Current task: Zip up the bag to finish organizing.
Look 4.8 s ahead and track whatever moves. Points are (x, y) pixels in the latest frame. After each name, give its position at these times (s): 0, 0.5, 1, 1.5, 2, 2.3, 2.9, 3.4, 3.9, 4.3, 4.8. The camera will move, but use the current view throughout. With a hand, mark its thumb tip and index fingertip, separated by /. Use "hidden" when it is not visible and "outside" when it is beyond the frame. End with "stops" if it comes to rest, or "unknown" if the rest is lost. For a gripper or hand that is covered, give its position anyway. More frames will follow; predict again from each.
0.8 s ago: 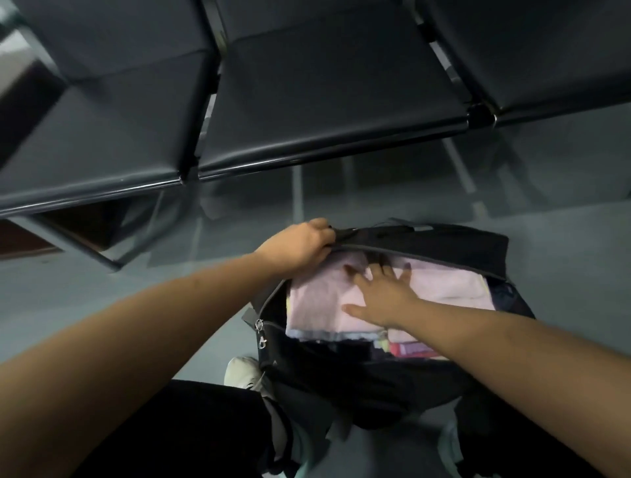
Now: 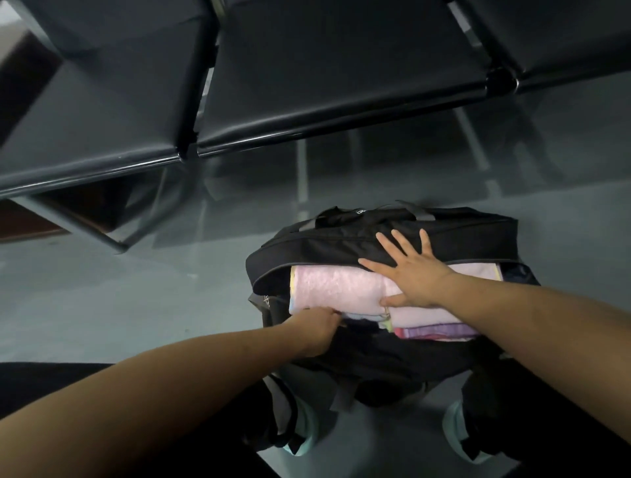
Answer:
black duffel bag: (389, 301) (389, 301) (387, 300) (386, 297) (390, 295) (391, 291) (383, 289) (389, 284) (386, 276) (381, 276) (389, 271)
left hand: (325, 328)/(332, 320) (307, 323)/(306, 321) (310, 255)/(302, 256) (333, 239)/(327, 238) (368, 263)/(355, 264) (356, 252)/(349, 258) (355, 256)/(341, 258) (415, 245)/(410, 247) (472, 245)/(461, 245) (471, 242)/(468, 243) (502, 250)/(489, 249)
right hand: (379, 299)/(361, 254) (378, 297)/(362, 251) (386, 273)/(363, 254) (395, 294)/(397, 294) (461, 296)/(472, 291) (446, 254)/(464, 254) (432, 244)/(438, 247) (489, 249)/(491, 249) (533, 233)/(532, 233) (530, 262)/(526, 261) (564, 237)/(563, 237)

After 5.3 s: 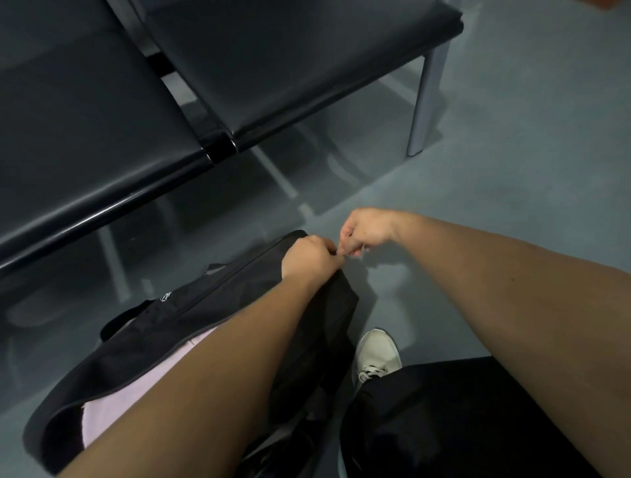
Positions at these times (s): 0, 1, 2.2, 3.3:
black duffel bag: (207, 365) (243, 356) (191, 395) (182, 405)
left hand: (340, 254)/(338, 253) (282, 256)/(285, 242) (37, 360)/(15, 346) outside
right hand: (339, 254)/(346, 253) (343, 251)/(350, 259) (268, 266)/(266, 262) (107, 334)/(111, 335)

